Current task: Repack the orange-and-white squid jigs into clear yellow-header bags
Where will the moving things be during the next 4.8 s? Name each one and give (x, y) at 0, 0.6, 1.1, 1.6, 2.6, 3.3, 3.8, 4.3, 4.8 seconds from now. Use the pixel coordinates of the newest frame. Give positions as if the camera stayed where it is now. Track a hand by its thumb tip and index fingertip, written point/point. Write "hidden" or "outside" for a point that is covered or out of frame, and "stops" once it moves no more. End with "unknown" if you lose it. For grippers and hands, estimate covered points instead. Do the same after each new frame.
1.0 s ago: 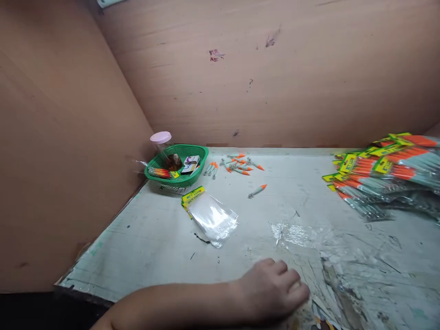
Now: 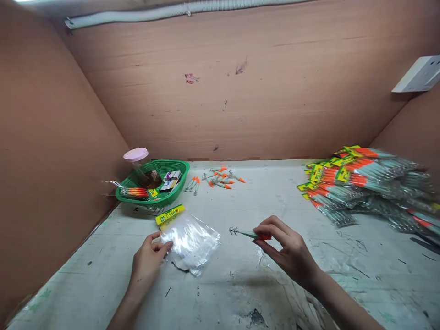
clear bag with yellow header: (187, 238) (201, 225) (208, 233) (218, 239) (221, 235) (223, 224) (219, 231) stops
orange-and-white squid jig: (251, 235) (245, 237) (239, 237) (240, 244) (224, 240) (222, 231) (212, 232) (208, 234) (208, 234)
left hand: (172, 239)/(164, 236) (200, 228)/(193, 220) (206, 225)/(213, 224) (211, 227)/(219, 227) (208, 225)/(216, 222) (212, 227)/(223, 225) (211, 230)/(218, 226) (200, 223)/(207, 219) (201, 221)/(209, 219)
right hand: (260, 237)/(254, 234) (249, 248)/(242, 247) (238, 239)/(239, 239) (231, 247)/(229, 240) (234, 254)/(230, 247) (234, 255)/(219, 250) (231, 259)/(218, 247) (233, 185)/(236, 189) (243, 182)/(247, 179)

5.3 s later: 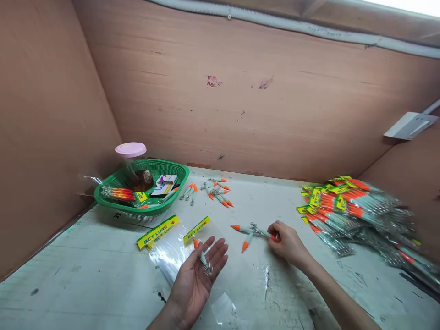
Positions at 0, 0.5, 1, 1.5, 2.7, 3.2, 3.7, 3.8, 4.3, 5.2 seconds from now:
clear bag with yellow header: (206, 257) (203, 255) (205, 255) (206, 257) (204, 255) (210, 260) (211, 264) (216, 263) (217, 265) (223, 266)
orange-and-white squid jig: (202, 256) (200, 255) (201, 256) (202, 256) (201, 255) (207, 264) (207, 265) (210, 267) (213, 269) (219, 273)
orange-and-white squid jig: (221, 200) (221, 200) (221, 200) (252, 216) (265, 296) (256, 290) (232, 282) (224, 280) (228, 280) (222, 267)
orange-and-white squid jig: (266, 235) (274, 238) hidden hidden (276, 242) stops
left hand: (204, 245)/(212, 240) (201, 245)/(209, 237) (203, 245)/(210, 239) (203, 246)/(211, 240) (202, 245)/(208, 235) (209, 244)/(213, 240) (210, 244)/(215, 240) (212, 247)/(217, 241) (213, 249)/(218, 243) (219, 256)/(226, 248)
right hand: (273, 240)/(268, 239) (281, 243)/(278, 242) (221, 198)/(222, 196) (255, 219)/(253, 227) (279, 310)/(268, 296) (272, 326)/(257, 320) unknown

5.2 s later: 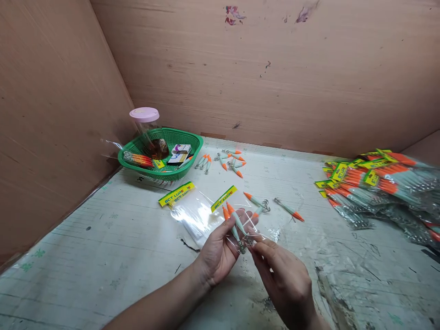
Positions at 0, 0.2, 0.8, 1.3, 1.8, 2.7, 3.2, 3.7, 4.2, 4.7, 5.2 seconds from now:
clear bag with yellow header: (237, 223) (236, 224) (226, 223) (224, 222) (216, 216) (218, 219) (222, 220) (228, 225) (223, 225) (213, 214) (213, 214)
orange-and-white squid jig: (233, 228) (234, 231) (227, 231) (224, 230) (216, 221) (216, 221) (220, 223) (225, 229) (222, 229) (211, 218) (210, 217)
orange-and-white squid jig: (238, 223) (240, 225) (232, 225) (228, 224) (219, 217) (220, 217) (224, 218) (230, 225) (227, 225) (216, 213) (215, 213)
orange-and-white squid jig: (256, 202) (256, 202) (256, 202) (256, 202) (254, 191) (289, 244) (288, 261) (242, 224) (231, 220) (219, 208) (218, 207)
orange-and-white squid jig: (258, 214) (258, 214) (258, 214) (258, 214) (258, 214) (258, 214) (258, 214) (258, 214) (258, 214) (257, 216) (261, 232)
left hand: (234, 215)/(241, 209) (234, 216)/(240, 206) (229, 212)/(244, 209) (223, 209)/(234, 200) (217, 204)/(225, 194) (219, 206)/(226, 197) (222, 205)/(231, 200) (228, 210)/(240, 207) (228, 211)/(237, 206) (214, 202)/(221, 194) (214, 201)/(220, 194)
right hand: (261, 252)/(252, 245) (264, 253)/(258, 248) (256, 248)/(248, 235) (267, 243)/(260, 230) (246, 189)/(249, 189) (297, 265)/(285, 255) (315, 298)/(300, 281) (269, 251)/(257, 243) (277, 241)/(268, 236) (273, 222)/(261, 213) (276, 249)/(266, 245)

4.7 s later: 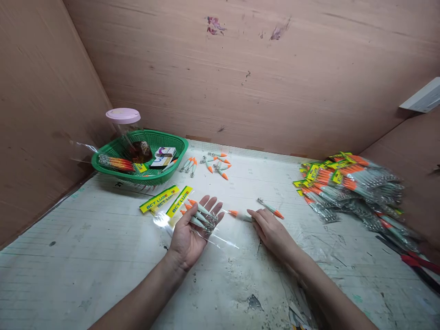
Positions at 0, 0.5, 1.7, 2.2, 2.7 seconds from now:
clear bag with yellow header: (197, 217) (197, 218) (212, 227) (218, 229) (220, 234)
orange-and-white squid jig: (195, 222) (194, 221) (209, 233) (214, 236) (217, 243)
orange-and-white squid jig: (200, 216) (199, 216) (214, 228) (219, 231) (222, 239)
orange-and-white squid jig: (203, 211) (203, 210) (218, 223) (222, 225) (225, 234)
orange-and-white squid jig: (241, 216) (245, 232) (225, 222) (228, 219) (228, 227)
left hand: (198, 205)/(206, 197) (198, 204)/(204, 197) (215, 214)/(225, 208) (217, 216)/(229, 208) (222, 223)/(224, 214)
right hand: (256, 222)/(245, 214) (258, 247)/(249, 244) (254, 247)/(240, 240) (251, 243)/(248, 231) (250, 236)/(240, 237)

